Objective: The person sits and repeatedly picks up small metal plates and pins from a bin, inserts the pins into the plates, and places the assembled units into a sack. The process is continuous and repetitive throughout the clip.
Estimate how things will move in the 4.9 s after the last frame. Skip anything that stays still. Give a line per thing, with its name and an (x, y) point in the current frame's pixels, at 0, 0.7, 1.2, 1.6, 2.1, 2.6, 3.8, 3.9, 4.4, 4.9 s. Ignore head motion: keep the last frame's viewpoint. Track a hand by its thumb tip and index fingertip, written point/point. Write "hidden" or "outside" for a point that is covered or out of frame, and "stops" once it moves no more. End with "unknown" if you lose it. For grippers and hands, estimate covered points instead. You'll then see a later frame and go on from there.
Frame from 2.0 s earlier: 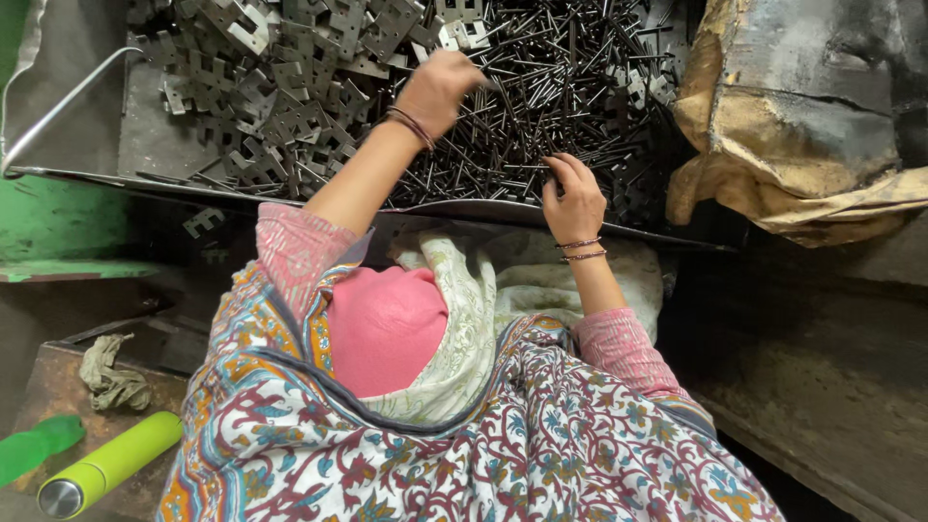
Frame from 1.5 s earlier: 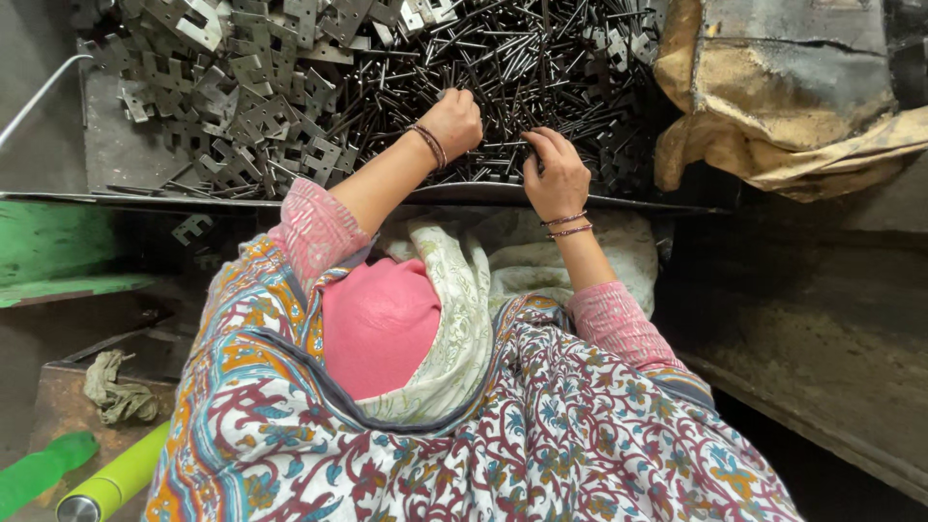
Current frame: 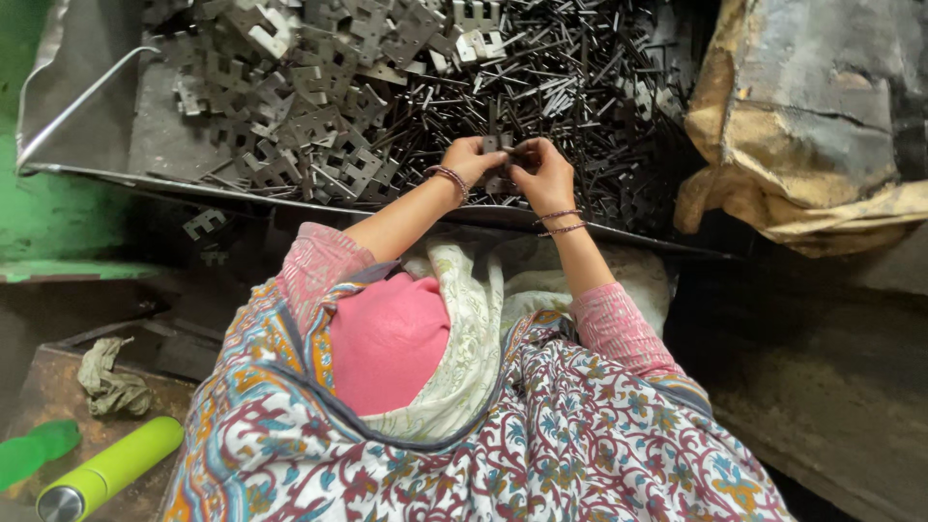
notched metal hinge plate: (494, 160) (485, 159) (472, 154) (469, 158) (469, 147) (463, 148) (466, 138) (468, 136) (467, 137) (789, 42)
steel hinge pin: (512, 149) (491, 120) (489, 112) (483, 114) hidden hidden hidden hidden hidden hidden
notched metal hinge plate: hidden hidden (616, 120) (534, 135) (496, 168) (489, 151) (489, 153) (488, 152) (481, 148) (803, 37)
left hand: (504, 151)/(505, 146) (494, 164)/(494, 148) (490, 147)/(489, 141) (475, 131)/(486, 133) (483, 130)/(487, 129) (481, 133)/(483, 127) (484, 147)/(482, 113) (484, 144)/(483, 115) (483, 132)/(487, 121) (396, 54)/(408, 22)
right hand: (509, 162)/(518, 148) (625, 176)/(647, 161) (611, 174)/(612, 159) (558, 136)/(556, 133) (496, 158)/(497, 159) (488, 160)/(497, 139) (467, 164)/(495, 130) (468, 166)/(496, 124) (474, 161)/(492, 117) (775, 54)/(778, 36)

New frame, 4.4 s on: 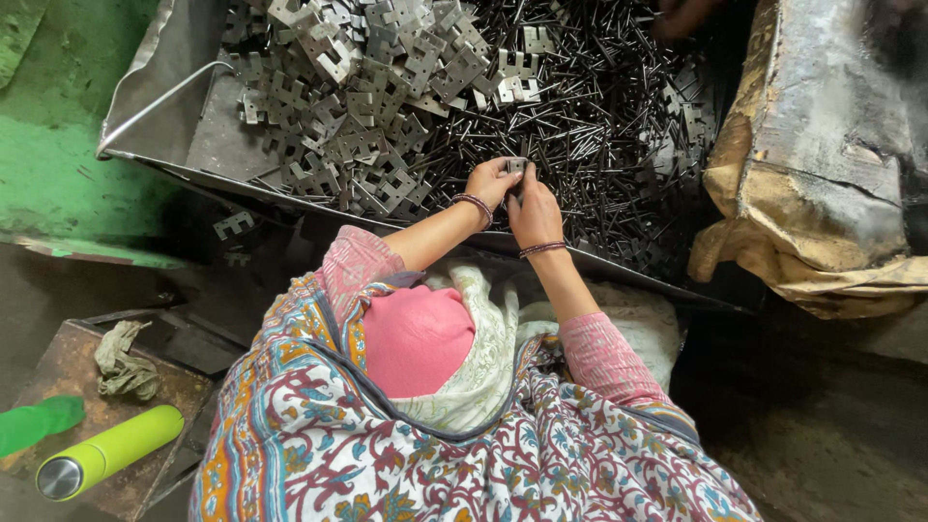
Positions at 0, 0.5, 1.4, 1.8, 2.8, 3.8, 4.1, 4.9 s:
notched metal hinge plate: (515, 171) (813, 115) (863, 125) (863, 125) (863, 125) hidden hidden hidden
notched metal hinge plate: (519, 186) (821, 116) (865, 131) (865, 131) hidden hidden hidden hidden
notched metal hinge plate: hidden (477, 81) (519, 173) (519, 180) (520, 194) (518, 185) (516, 187) (519, 195)
steel hinge pin: hidden hidden (573, 170) (552, 168) (525, 159) stops
left hand: (519, 174)/(524, 164) (450, 98)/(464, 72) (504, 160)/(519, 159) (511, 185)/(503, 157) (518, 194)/(521, 179) (515, 187)/(528, 182) (512, 190)/(528, 184) (522, 187)/(530, 182)
right hand: (511, 197)/(532, 160) (796, 129)/(798, 114) (579, 170)/(579, 163) (559, 166)/(564, 165) (652, 204)/(660, 191) (545, 208)/(516, 184) (544, 207)/(519, 180) (543, 206)/(530, 179)

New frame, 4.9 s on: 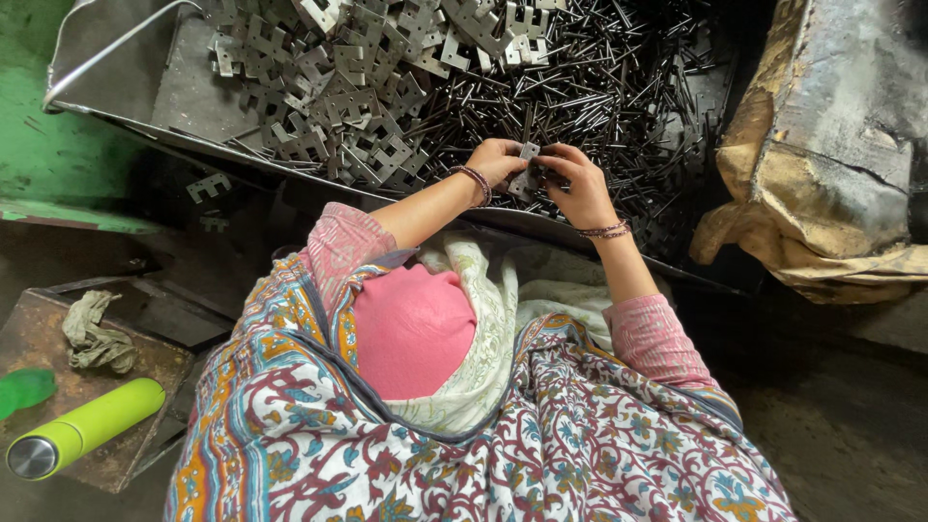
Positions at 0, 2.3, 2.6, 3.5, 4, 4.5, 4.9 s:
notched metal hinge plate: hidden hidden hidden hidden hidden (613, 105) (608, 129)
left hand: (526, 161)/(535, 155) (536, 163)/(547, 160) (529, 168)/(541, 164) (538, 178)/(547, 175) stops
right hand: (549, 184)/(537, 155) (663, 181)/(651, 168) (640, 220)/(647, 219) (629, 200)/(634, 212) (612, 177)/(625, 187) (598, 145)/(601, 131) (591, 219)/(614, 217)

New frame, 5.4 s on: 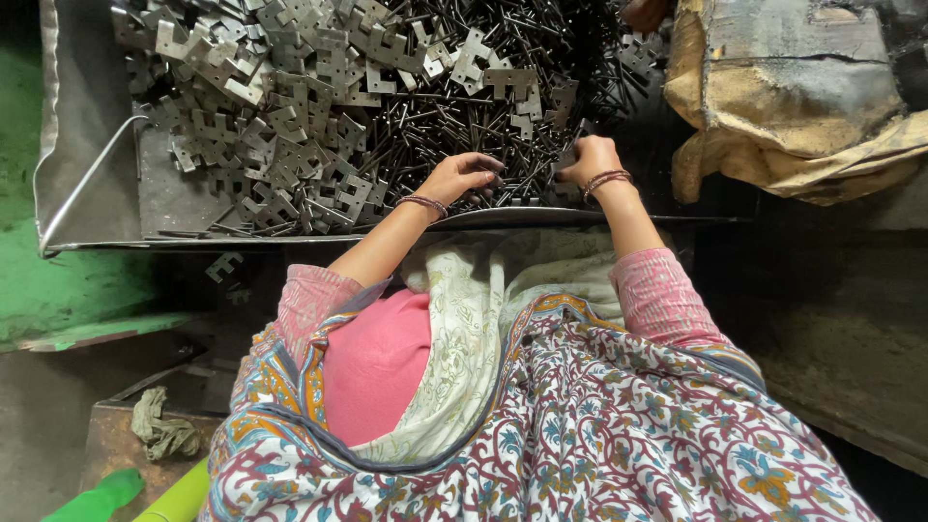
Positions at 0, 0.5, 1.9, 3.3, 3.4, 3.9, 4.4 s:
notched metal hinge plate: (574, 149) (564, 112) (563, 103) hidden hidden hidden hidden
notched metal hinge plate: hidden hidden (572, 170) (549, 140) (549, 140) (549, 140) hidden
notched metal hinge plate: hidden hidden hidden (603, 114) (596, 128) (570, 80) (520, 107)
right hand: (562, 172)/(575, 158) (576, 126)/(576, 108) (576, 196)/(589, 171) (591, 161)/(600, 128) (596, 157)/(598, 130) (580, 104)/(581, 84) (606, 212)/(615, 176)

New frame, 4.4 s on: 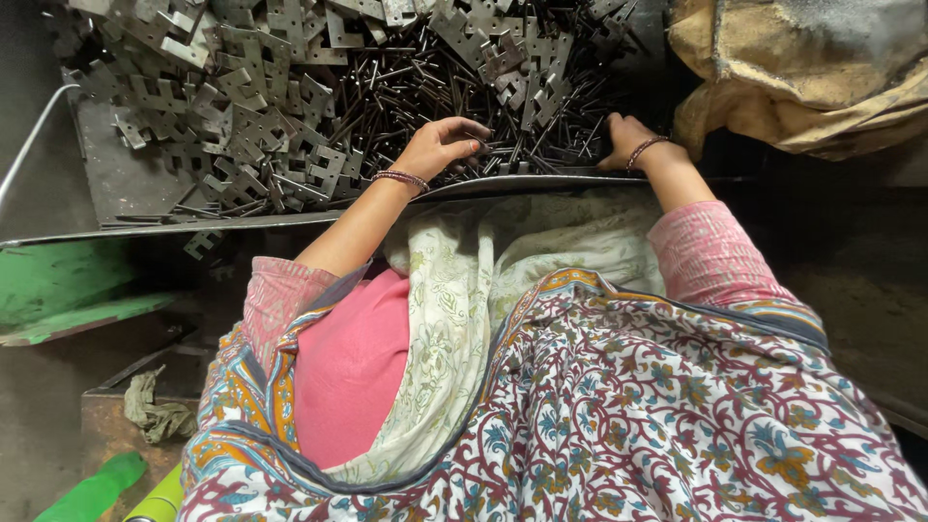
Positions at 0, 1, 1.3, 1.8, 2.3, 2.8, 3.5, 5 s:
right hand: (602, 169)/(612, 128) (589, 65)/(594, 38) (580, 168)/(599, 140) (584, 168)/(591, 151) (565, 44)/(573, 4) (599, 170)/(617, 152) outside (602, 161)/(628, 143)

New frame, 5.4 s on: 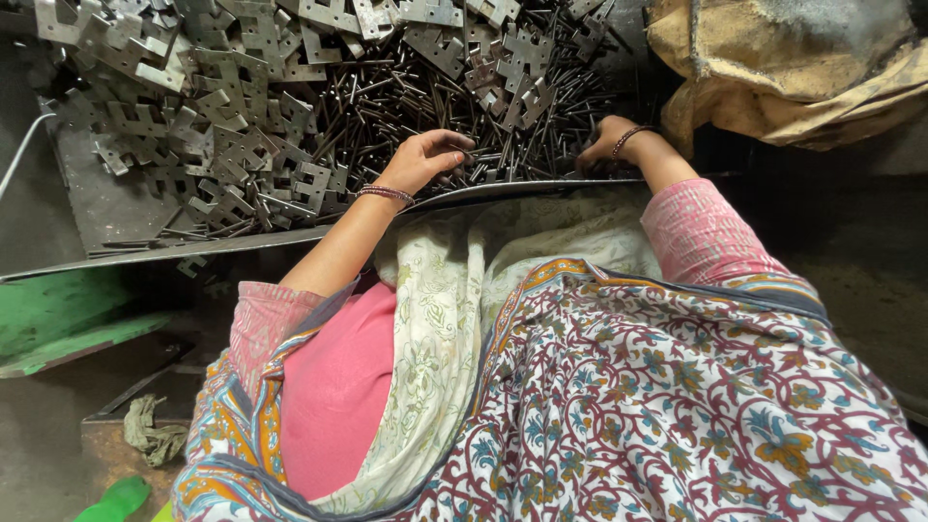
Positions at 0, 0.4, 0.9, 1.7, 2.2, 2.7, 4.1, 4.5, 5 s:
notched metal hinge plate: hidden (575, 158) (549, 80) (527, 53) stops
right hand: (583, 165)/(598, 156) (578, 157)/(585, 150) (566, 58)/(565, 57) (621, 119)/(626, 103) (608, 160)/(634, 150) (591, 168)/(617, 146) (592, 108)/(594, 100) (610, 135)/(630, 113) (616, 99)/(626, 97)

